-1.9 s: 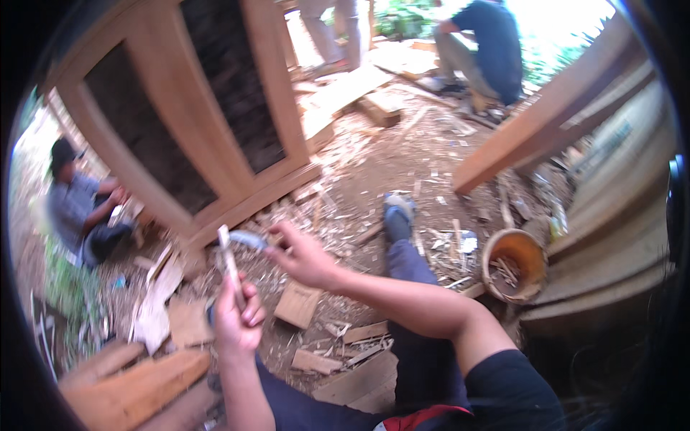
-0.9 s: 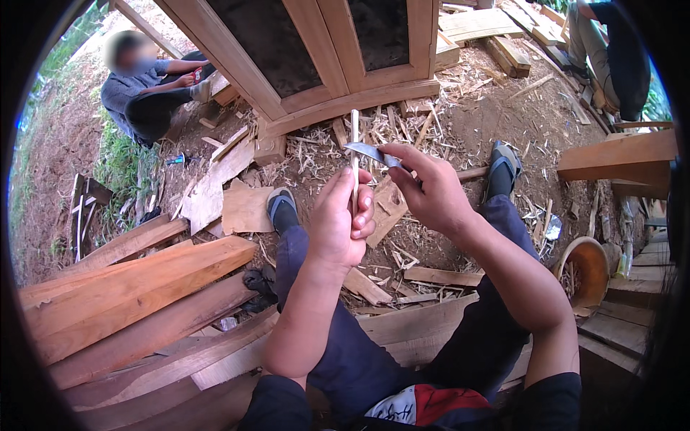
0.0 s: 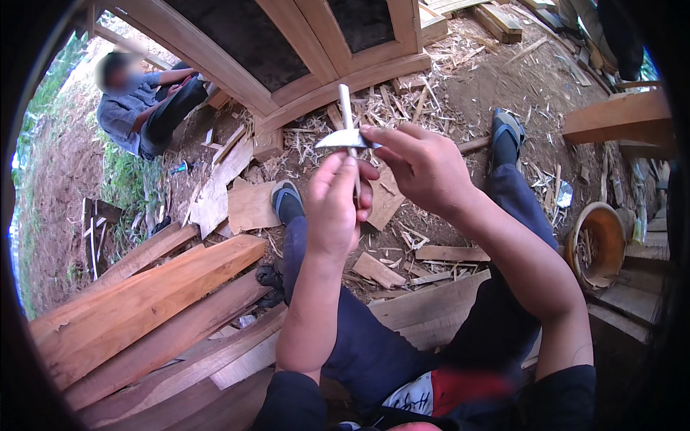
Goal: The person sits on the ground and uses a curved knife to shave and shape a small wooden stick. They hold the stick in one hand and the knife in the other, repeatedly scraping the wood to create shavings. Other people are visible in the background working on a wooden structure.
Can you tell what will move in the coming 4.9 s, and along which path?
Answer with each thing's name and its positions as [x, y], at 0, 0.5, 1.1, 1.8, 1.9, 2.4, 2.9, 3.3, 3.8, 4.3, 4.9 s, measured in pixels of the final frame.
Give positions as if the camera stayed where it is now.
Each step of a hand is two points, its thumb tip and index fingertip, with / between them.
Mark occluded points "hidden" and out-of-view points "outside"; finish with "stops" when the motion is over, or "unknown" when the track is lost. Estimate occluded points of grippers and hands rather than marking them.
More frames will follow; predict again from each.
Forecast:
thin pale wooden stick: [350, 142] [350, 127] [366, 140] [357, 135] [357, 133] [347, 122] [349, 121] [359, 124] [377, 118] [364, 117] [336, 135]
curved knife with wooden handle: [369, 140] [368, 142] [378, 125] [374, 132] [374, 133] [368, 128] [384, 142] [389, 144] [413, 131] [387, 136] [425, 92]
left hand: [349, 157]/[365, 155] [344, 151]/[357, 154] [369, 155]/[385, 144] [357, 152]/[371, 151] [352, 152]/[367, 153] [352, 149]/[365, 142] [355, 149]/[371, 154] [365, 145]/[377, 153] [381, 140]/[394, 149] [364, 144]/[380, 143] [343, 153]/[352, 151]
right hand: [383, 154]/[371, 136] [382, 159]/[370, 139] [388, 138]/[381, 120] [383, 147]/[385, 133] [383, 148]/[385, 134] [383, 141]/[383, 129] [389, 151]/[386, 138] [396, 153]/[394, 143] [413, 138]/[412, 123] [397, 147]/[389, 130] [428, 102]/[423, 87]

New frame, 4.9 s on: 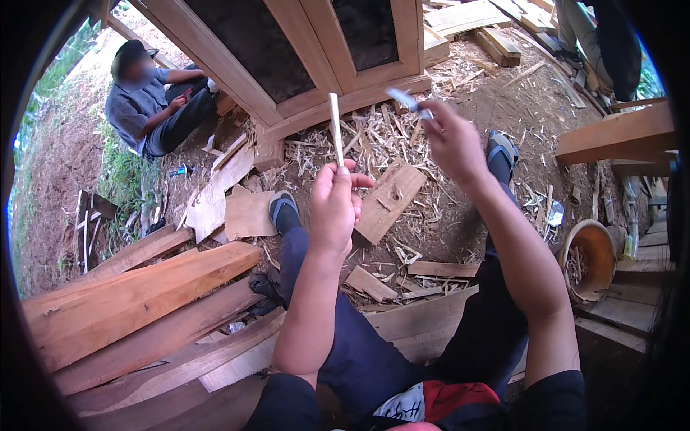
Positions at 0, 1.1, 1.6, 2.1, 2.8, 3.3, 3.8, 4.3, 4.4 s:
thin pale wooden stick: [339, 149] [335, 150] [373, 151] [355, 148] [341, 128] [351, 134] [339, 149] [340, 142] [338, 140]
curved knife with wooden handle: [423, 112] [365, 152] [411, 107] [397, 137] [378, 147] [374, 156] [357, 175] [356, 163] [356, 160]
left hand: [345, 165]/[352, 164] [331, 167]/[346, 170] [363, 173]/[373, 184] [348, 171]/[362, 175] [351, 159]/[365, 162] [346, 156]/[366, 163] [333, 178]/[349, 187] [333, 168]/[351, 180] [332, 167]/[350, 178]
right hand: [425, 121]/[421, 107] [377, 163]/[363, 149] [418, 121]/[408, 105] [404, 146]/[396, 129] [380, 160]/[370, 136] [379, 167]/[364, 146] [375, 189]/[353, 167] [382, 175]/[356, 154] [381, 173]/[355, 153]

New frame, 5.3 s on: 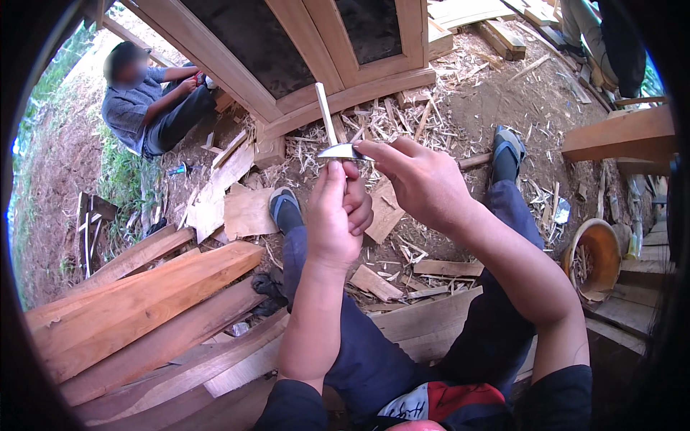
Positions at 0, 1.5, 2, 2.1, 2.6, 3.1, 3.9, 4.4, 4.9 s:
thin pale wooden stick: [331, 135] [426, 175] [347, 142] [348, 142] [398, 159] [368, 165] [320, 163] [311, 164] [313, 164]
curved knife with wooden handle: [364, 153] [431, 99] [372, 161] [373, 159] [457, 114] [436, 136] [407, 171] stops
left hand: [330, 163]/[353, 172] [418, 203]/[427, 224] [349, 165]/[369, 170] [352, 166]/[370, 173] [388, 182]/[390, 184] [362, 175]/[354, 160] [329, 154]/[337, 159] [315, 154]/[323, 161] [317, 155]/[326, 161]
right hand: [386, 167]/[365, 145] [436, 117]/[431, 94] [390, 178]/[371, 157] [390, 176]/[371, 155] [445, 99]/[441, 84] [410, 142]/[411, 137] [379, 162]/[379, 165] [376, 181]/[382, 156] [379, 173]/[379, 162]

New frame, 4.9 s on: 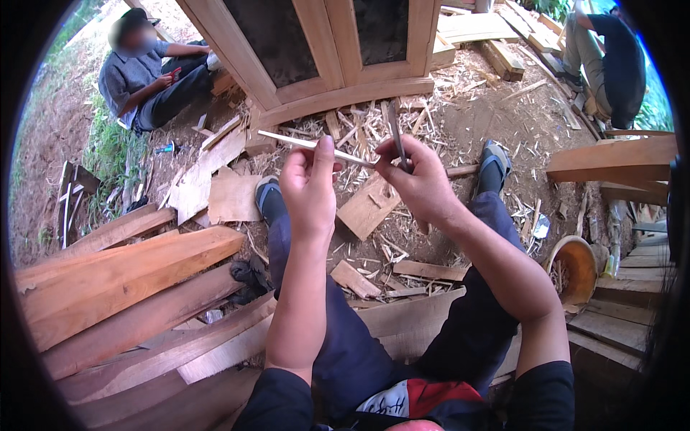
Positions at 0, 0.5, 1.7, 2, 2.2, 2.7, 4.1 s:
thin pale wooden stick: [317, 148] [306, 145] [288, 190] [285, 195] [319, 190] [374, 162] [362, 132]
curved knife with wooden handle: [404, 162] [396, 160] [358, 148] [352, 149] [366, 148] [421, 126] [380, 138]
left hand: [323, 139]/[329, 147] [306, 137]/[317, 137] [290, 199]/[299, 189] [277, 204]/[293, 207] [305, 205]/[304, 210] [367, 158]/[370, 161] [358, 149]/[367, 149]
right hand: [377, 165]/[378, 155] [381, 157]/[381, 154] [351, 143]/[340, 137] [336, 145]/[334, 147] [342, 148]/[341, 141] [404, 128]/[403, 124] [403, 163]/[376, 135]

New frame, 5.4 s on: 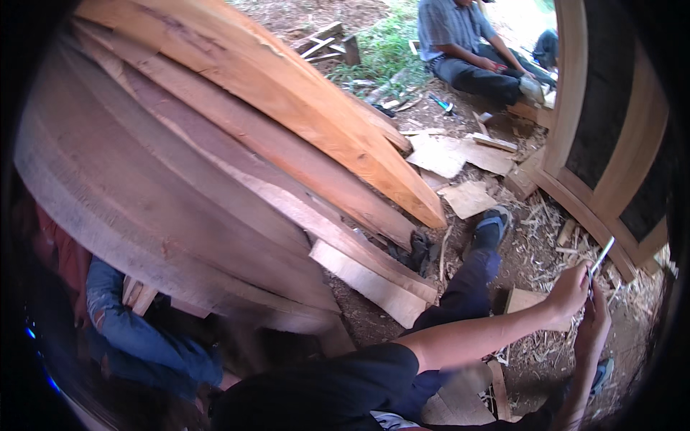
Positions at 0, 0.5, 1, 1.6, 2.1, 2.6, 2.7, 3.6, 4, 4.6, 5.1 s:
thin pale wooden stick: [596, 266] [592, 258] [602, 261] [584, 259] [597, 253] [575, 251] [573, 247] [569, 253] [579, 330] [576, 240] [586, 266]
curved knife with wooden handle: [592, 289] [593, 281] [600, 277] [609, 280] [599, 270] [613, 273] [607, 271] [583, 257] [606, 269] [575, 265] [615, 269]
left hand: [585, 277]/[589, 269] [586, 266]/[590, 267] [594, 269]/[593, 281] [579, 264]/[581, 270] [586, 263]/[588, 272] [571, 259]/[574, 266] [567, 255]/[570, 262] [564, 254]/[563, 269] [569, 327]/[565, 336] [568, 246]/[571, 255] [579, 272]/[581, 284]
right hand: [591, 305]/[594, 282] [591, 293]/[595, 274] [599, 290]/[605, 271] [609, 286]/[612, 274] [596, 282]/[603, 263] [608, 282]/[614, 268] [602, 282]/[609, 267] [581, 269]/[587, 249] [601, 275]/[609, 259] [572, 282]/[581, 257] [610, 279]/[617, 263]

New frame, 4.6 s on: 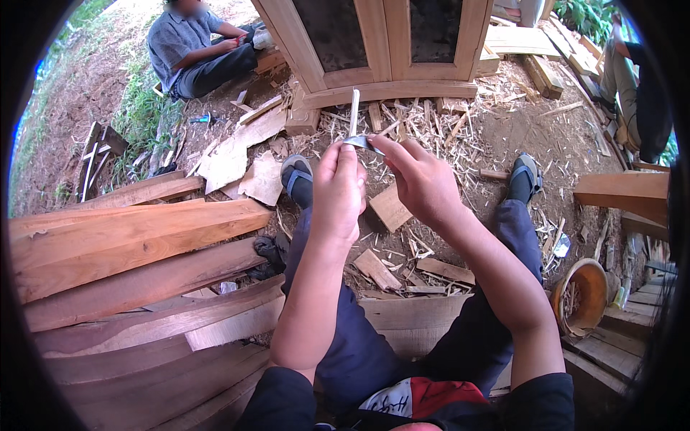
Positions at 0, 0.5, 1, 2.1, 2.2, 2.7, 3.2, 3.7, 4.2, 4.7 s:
thin pale wooden stick: [353, 129] [390, 138] [396, 127] [383, 129] [399, 139] [391, 134] [425, 158] [416, 142] [411, 144] [385, 133]
curved knife with wooden handle: [378, 149] [433, 109] [417, 131] [399, 149] [419, 125] [404, 151] [463, 124] [463, 138] [469, 140] [403, 152]
left hand: [347, 143]/[361, 146] [385, 152]/[402, 158] [384, 139]/[400, 152] [377, 143]/[391, 151] [391, 149]/[405, 162] [383, 147]/[397, 160] [409, 167]/[417, 183] [410, 159]/[407, 172] [409, 158]/[409, 166] [380, 143]/[390, 152]
right hand: [393, 164]/[376, 137] [437, 123]/[430, 102] [424, 149]/[415, 130] [414, 161]/[403, 141] [428, 139]/[419, 119] [417, 165]/[405, 144] [458, 127]/[455, 116] [438, 117]/[437, 117] [445, 122]/[448, 116] [415, 170]/[400, 144]

